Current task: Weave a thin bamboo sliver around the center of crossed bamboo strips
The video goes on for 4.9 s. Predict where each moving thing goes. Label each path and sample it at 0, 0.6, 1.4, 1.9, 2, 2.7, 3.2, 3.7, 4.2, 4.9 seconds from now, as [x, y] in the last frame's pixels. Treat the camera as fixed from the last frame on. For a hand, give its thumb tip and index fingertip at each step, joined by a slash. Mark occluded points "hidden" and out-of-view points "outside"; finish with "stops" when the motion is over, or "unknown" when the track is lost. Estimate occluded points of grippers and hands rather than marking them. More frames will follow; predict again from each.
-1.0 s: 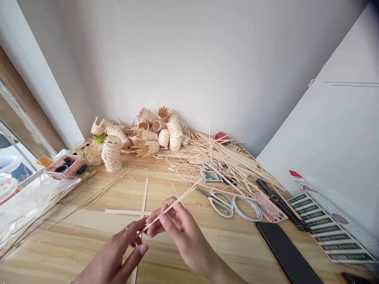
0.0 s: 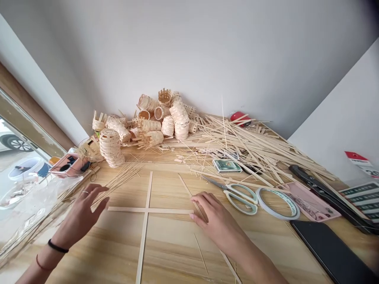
narrow flat bamboo strip: [204, 218] [211, 207] [207, 203] [215, 211] [205, 219] [170, 231] stops
left hand: [110, 199]/[109, 191] [150, 225]/[162, 214] [155, 221]/[165, 212] [158, 232]/[168, 219] [159, 237]/[171, 223] [152, 219]/[162, 214] [155, 223]/[164, 230] [154, 222]/[162, 230] [150, 212]/[158, 217] [148, 202]/[154, 197]
right hand: [195, 211]/[190, 204] [211, 201]/[203, 198] [208, 197]/[204, 199] [205, 194]/[205, 197] [196, 202]/[196, 206] [190, 227]/[181, 215] [209, 234]/[192, 206] [210, 237]/[194, 204] [198, 223]/[190, 204] [164, 261]/[158, 230]

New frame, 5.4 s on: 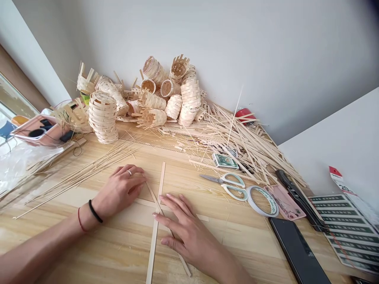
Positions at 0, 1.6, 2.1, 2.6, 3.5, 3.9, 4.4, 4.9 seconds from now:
left hand: [140, 182]/[148, 181] [135, 165]/[134, 168] [136, 166]/[134, 169] [128, 157]/[131, 162] [126, 159]/[126, 179] [135, 169]/[131, 182] [129, 180]/[127, 173] [131, 182]/[133, 174]

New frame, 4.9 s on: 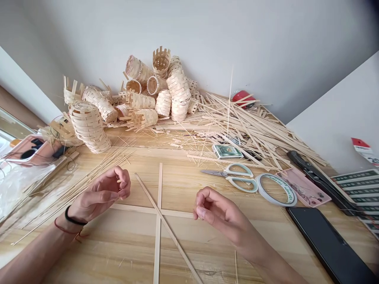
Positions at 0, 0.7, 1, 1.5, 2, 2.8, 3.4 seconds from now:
left hand: [120, 194]/[122, 185] [129, 186]/[127, 183] [129, 185]/[127, 183] [130, 183]/[130, 189] [184, 172]/[179, 174] [194, 124]/[191, 119] [189, 123]/[185, 119]
right hand: [199, 206]/[201, 210] [212, 218]/[206, 207] [208, 216]/[204, 209] [201, 213]/[198, 208] [200, 207]/[194, 208] [190, 216]/[189, 207] [189, 224]/[188, 213]

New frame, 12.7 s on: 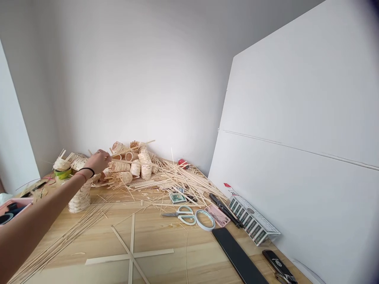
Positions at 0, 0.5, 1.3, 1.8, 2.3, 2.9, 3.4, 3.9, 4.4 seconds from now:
narrow flat bamboo strip: [131, 258] [131, 258] [131, 258] [131, 258] [137, 266] [155, 231] [185, 210] [178, 203] [173, 197]
wide pale bamboo strip: [131, 148] [122, 153] [133, 262] [133, 247] [125, 250] [114, 253] [127, 266] [127, 263] [121, 263]
flat tan bamboo strip: hidden hidden [104, 253] [116, 254] [109, 253] [99, 252] [118, 255] [116, 253] [112, 238]
left hand: [113, 160]/[111, 157] [97, 175]/[92, 181] outside outside unknown

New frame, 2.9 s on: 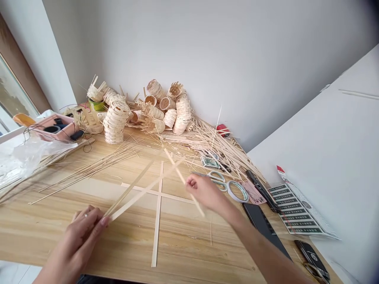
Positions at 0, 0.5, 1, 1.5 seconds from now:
narrow flat bamboo strip: [184, 181] [215, 172] [209, 164] [208, 157]
wide pale bamboo strip: [148, 188] [157, 199] stops
flat tan bamboo strip: [134, 182] [148, 189] [147, 187] [147, 175]
left hand: [109, 222]/[101, 237] [119, 224]/[117, 230] [117, 218]/[117, 221] [120, 205]/[117, 213]
right hand: [188, 186]/[186, 189] [210, 168]/[213, 170] [207, 165]/[211, 166] [203, 160]/[204, 160]

